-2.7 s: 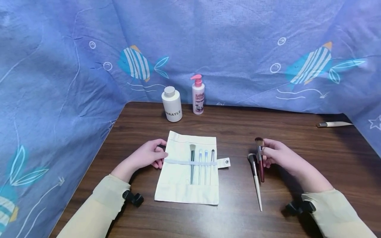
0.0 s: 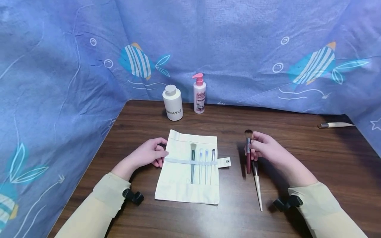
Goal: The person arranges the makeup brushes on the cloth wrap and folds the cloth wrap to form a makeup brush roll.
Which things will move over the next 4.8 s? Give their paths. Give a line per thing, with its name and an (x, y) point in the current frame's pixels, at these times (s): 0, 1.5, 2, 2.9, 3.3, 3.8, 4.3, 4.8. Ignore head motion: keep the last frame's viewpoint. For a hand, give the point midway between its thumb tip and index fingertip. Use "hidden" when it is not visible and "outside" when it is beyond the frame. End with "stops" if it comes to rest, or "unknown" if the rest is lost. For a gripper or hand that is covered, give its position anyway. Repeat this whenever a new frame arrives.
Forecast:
red-handled makeup brush: (248, 153) (229, 147) (226, 148) (217, 147) (214, 148) (205, 146) (200, 146) (197, 146)
right hand: (250, 146) (232, 139) (228, 140) (219, 139) (215, 140) (207, 138) (202, 138) (199, 137)

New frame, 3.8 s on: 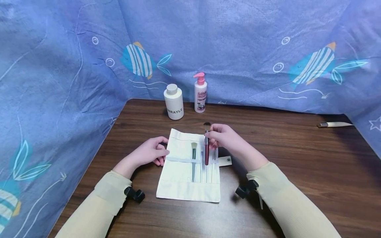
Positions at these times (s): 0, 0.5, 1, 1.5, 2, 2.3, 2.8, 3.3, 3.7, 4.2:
red-handled makeup brush: (207, 145) (201, 145) (198, 145) (194, 144) (193, 142) (193, 141) (190, 143) (190, 144) (188, 147) (187, 149)
right hand: (208, 136) (203, 137) (200, 136) (197, 134) (196, 132) (196, 131) (192, 135) (191, 133) (190, 135) (189, 138)

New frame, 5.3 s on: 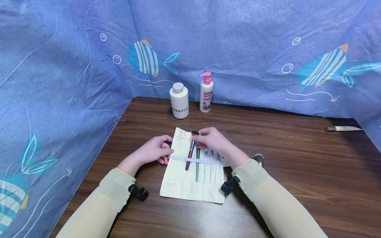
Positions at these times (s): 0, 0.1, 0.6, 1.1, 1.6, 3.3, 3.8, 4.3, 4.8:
red-handled makeup brush: (191, 151) (190, 152) (190, 153) (189, 155) (189, 156) (187, 162) (187, 163) (188, 165) (188, 167)
right hand: (195, 141) (195, 141) (195, 142) (194, 143) (193, 145) (191, 150) (191, 152) stops

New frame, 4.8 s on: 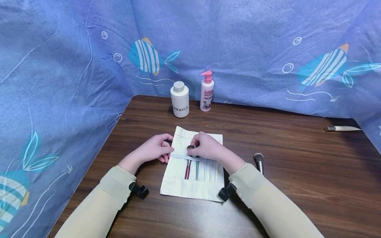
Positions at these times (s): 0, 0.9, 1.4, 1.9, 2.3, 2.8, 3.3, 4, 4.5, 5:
right hand: (189, 152) (193, 144) (203, 144) (214, 146) (219, 146) (229, 146) (237, 145) (243, 150) (250, 155) (258, 163)

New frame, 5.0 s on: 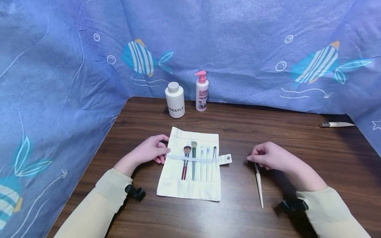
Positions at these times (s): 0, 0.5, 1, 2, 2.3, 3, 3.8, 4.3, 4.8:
large cream-handled powder brush: (258, 178) (258, 178) (258, 178) (260, 177) (260, 177) (260, 176) (257, 169) (251, 167) (247, 166)
right hand: (254, 161) (258, 167) (258, 166) (258, 165) (256, 165) (255, 163) (254, 157) (250, 153) (248, 153)

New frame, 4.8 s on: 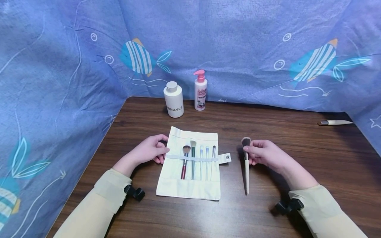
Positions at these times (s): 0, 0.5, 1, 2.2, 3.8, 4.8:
large cream-handled powder brush: (246, 165) (243, 163) (242, 161) (237, 160) (224, 155) (217, 154)
right hand: (247, 152) (245, 150) (243, 148) (239, 146) (226, 142) (219, 140)

